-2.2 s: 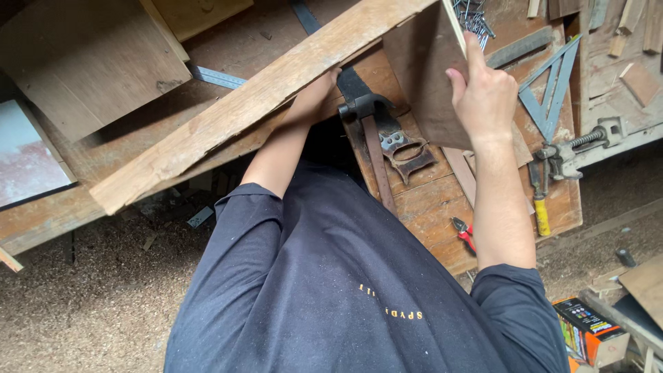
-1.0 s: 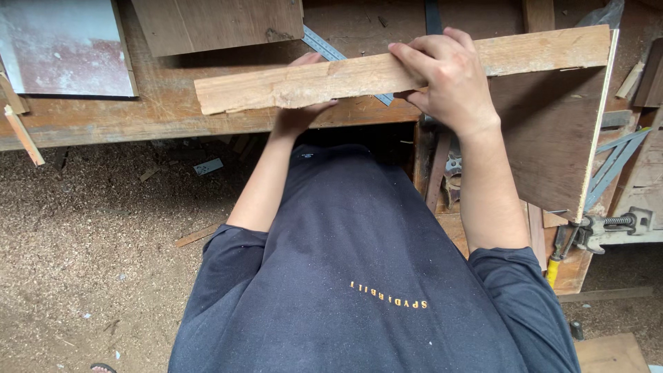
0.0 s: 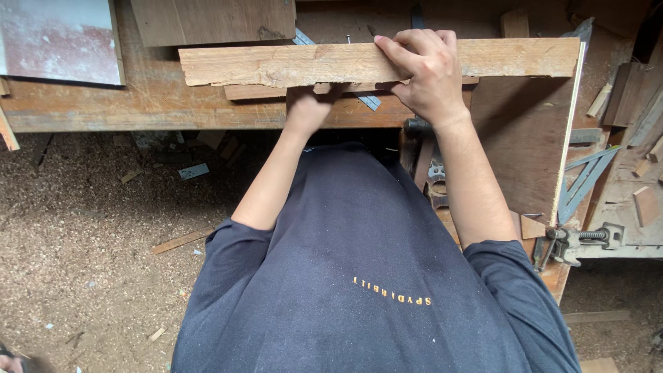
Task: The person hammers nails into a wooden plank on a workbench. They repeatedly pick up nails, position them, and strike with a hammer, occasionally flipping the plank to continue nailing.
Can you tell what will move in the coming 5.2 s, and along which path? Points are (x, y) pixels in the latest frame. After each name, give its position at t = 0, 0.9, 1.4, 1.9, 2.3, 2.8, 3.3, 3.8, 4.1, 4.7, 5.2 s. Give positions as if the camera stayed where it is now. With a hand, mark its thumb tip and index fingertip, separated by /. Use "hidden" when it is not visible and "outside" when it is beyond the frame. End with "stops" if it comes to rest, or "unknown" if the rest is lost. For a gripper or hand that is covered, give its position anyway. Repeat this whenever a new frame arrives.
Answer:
wooden plank frame with plywood end panel: (381, 62) (389, 61) (386, 61) (387, 63) (398, 67) (429, 81) stops
short dark wooden block: (331, 91) hidden hidden hidden hidden (376, 102) stops
left hand: (339, 91)/(323, 89) (345, 86)/(357, 41) (355, 90)/(348, 45) (365, 90)/(361, 39) (370, 77)/(392, 40) (560, 172)/(564, 167) (502, 121)/(510, 113) (480, 124)/(480, 119) (487, 122)/(487, 119) (553, 141)/(560, 134) (590, 161)/(588, 157)
right hand: (393, 68)/(376, 38) (402, 72)/(388, 47) (401, 70)/(386, 46) (382, 75)/(379, 47) (387, 115)/(403, 73) (579, 220)/(584, 223) (527, 147)/(531, 144) (520, 138)/(524, 137) (531, 137)/(532, 136) (560, 153)/(561, 150) (585, 165)/(588, 159)

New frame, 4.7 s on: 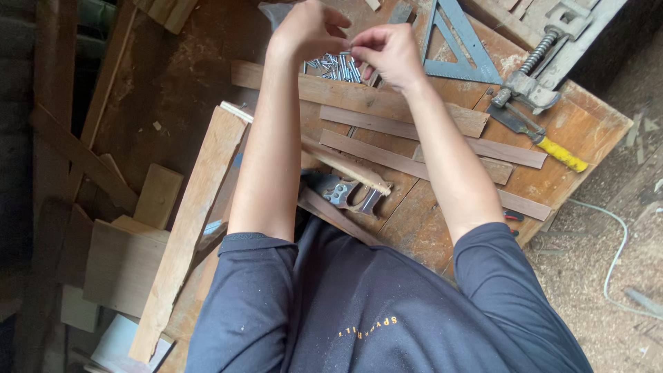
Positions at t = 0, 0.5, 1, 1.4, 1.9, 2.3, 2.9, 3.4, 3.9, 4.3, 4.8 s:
claw hammer with wooden handle: (329, 212) (329, 212) (329, 212) (329, 212) (329, 212) (311, 178) (328, 171) (275, 217) (193, 267) (157, 302) (141, 316)
small steel nail: hidden hidden (122, 305) (140, 309) (140, 294) (135, 296) (147, 288) (135, 297) (130, 300) stops
small steel nail: hidden hidden (168, 242) (168, 229) (154, 252) stops
left hand: (339, 45)/(341, 25) (263, 169)/(262, 162) (131, 291)/(129, 290) (149, 298)/(146, 295) (147, 279)/(139, 276) (148, 282)/(138, 280) (155, 275)/(146, 274) (149, 281)/(137, 284) (148, 280)/(131, 293) (147, 279)/(130, 300) (148, 278)/(128, 299)
right hand: (352, 49)/(350, 45) (276, 160)/(275, 150) (162, 248)/(158, 242) (172, 230)/(157, 226) (169, 250)/(150, 247) (304, 174)/(312, 165) (327, 187)/(324, 166) (282, 239)/(268, 221) (206, 269)/(185, 257) (171, 289)/(126, 295) (162, 297)/(119, 307)

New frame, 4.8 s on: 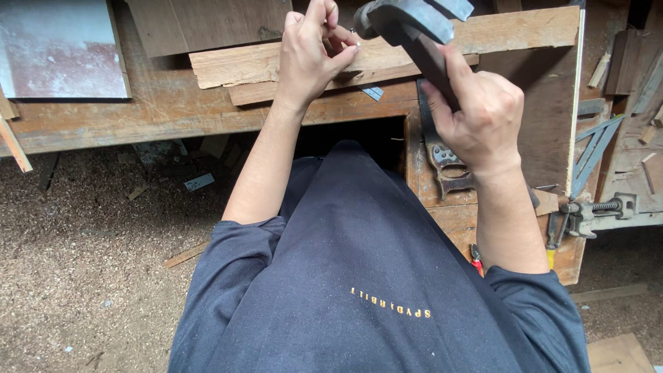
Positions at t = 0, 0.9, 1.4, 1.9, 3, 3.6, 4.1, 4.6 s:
claw hammer with wooden handle: (441, 75) (446, 78) (454, 80) (481, 88) (486, 104) (456, 115) (445, 119) (442, 97)
small steel nail: (354, 37) (356, 38) (359, 48) (359, 48) hidden (371, 38) stops
left hand: (353, 42)/(334, 30) (354, 42)/(335, 28) (359, 44)/(346, 26) (432, 126)/(434, 112) (375, 31)/(375, 39) (366, 34)/(355, 16) (364, 33)/(349, 17) (368, 34)/(351, 21)
right hand: (430, 82)/(447, 47) (432, 83)/(454, 48) (435, 86)/(456, 53) (481, 108)/(472, 66) (460, 111)/(484, 87) (438, 134)/(455, 92) (431, 133)/(444, 91) (431, 99)/(451, 57)

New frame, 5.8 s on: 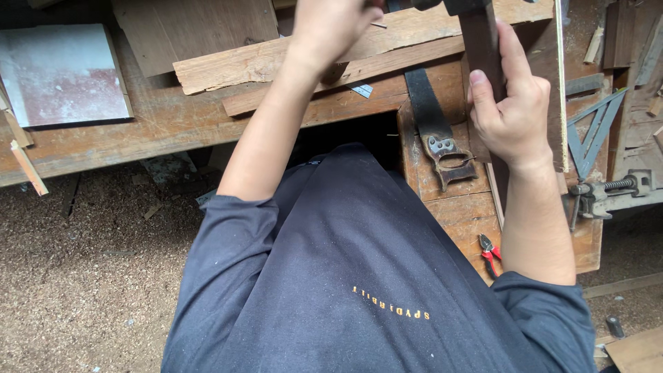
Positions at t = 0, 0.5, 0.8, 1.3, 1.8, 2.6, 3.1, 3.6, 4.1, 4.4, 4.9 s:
claw hammer with wooden handle: (485, 62) (480, 86) (466, 64) (442, 85) (444, 59) (413, 69) (410, 70) (466, 68) (468, 70) (434, 85) (433, 81)
right hand: (475, 70)/(499, 25) (469, 96)/(487, 48) (450, 87)/(467, 50) (432, 99)/(447, 66) (433, 78)/(451, 29) (413, 86)/(427, 43) (412, 89)/(421, 42) (455, 87)/(486, 48) (456, 75)/(463, 61) (412, 136)/(434, 94) (431, 138)/(444, 103)

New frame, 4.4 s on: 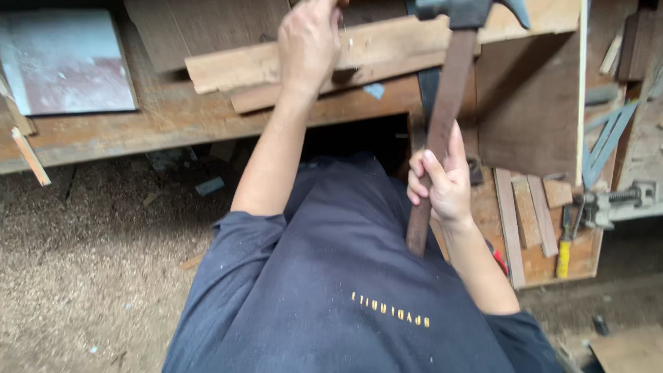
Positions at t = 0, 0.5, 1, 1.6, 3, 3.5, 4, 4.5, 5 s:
claw hammer with wooden handle: (451, 93) (450, 90) (420, 92) (433, 99) (413, 101) (460, 98) (434, 95) (427, 93) (432, 96)
left hand: (332, 6)/(332, 7) (322, 4)/(324, 11) (324, 4)/(328, 11) (299, 14)/(308, 14) (306, 9)/(315, 19) (306, 15)/(317, 20) (310, 13)/(317, 23) (318, 12)/(321, 22) (295, 15)/(305, 14)
right hand: (425, 145)/(450, 102) (444, 148)/(460, 112) (430, 147)/(438, 112) (435, 153)/(433, 138) (426, 156)/(436, 141) (452, 161)/(453, 150) (441, 149)/(447, 137) (435, 144)/(445, 132) (437, 149)/(438, 145)

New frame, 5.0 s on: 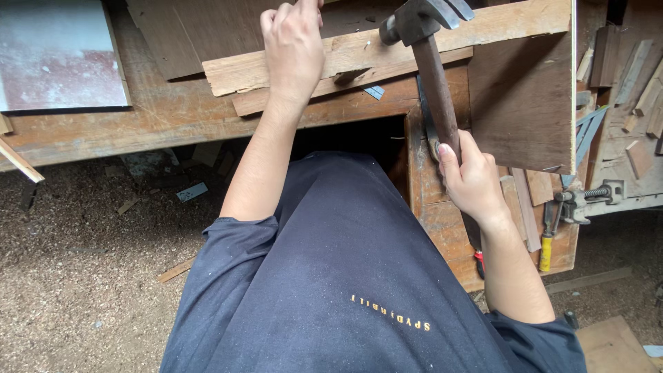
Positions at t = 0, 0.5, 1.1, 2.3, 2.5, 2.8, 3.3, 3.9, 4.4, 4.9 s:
claw hammer with wooden handle: (437, 93) (482, 87) (460, 98) (417, 103) (440, 108) (427, 103) (470, 87) (431, 92) (438, 100) (436, 101)
small steel nail: hidden hidden hidden hidden hidden hidden hidden (329, 18) (376, 23) (373, 27)
left hand: (304, 11)/(314, 10) (310, 17)/(313, 7) (307, 14)/(315, 3) (305, 13)/(312, 9) (307, 15)/(312, 9) (310, 14)/(313, 6) (311, 15)/(312, 4) (319, 16)/(322, 1) (371, 24)/(378, 7) (368, 27)/(372, 10)
right hand: (442, 145)/(442, 142) (464, 151)/(469, 140) (455, 156)/(459, 142) (416, 147)/(419, 136) (433, 154)/(435, 146) (433, 149)/(442, 136) (463, 144)/(469, 123) (439, 136)/(441, 129) (432, 147)/(428, 147) (430, 149)/(431, 147)

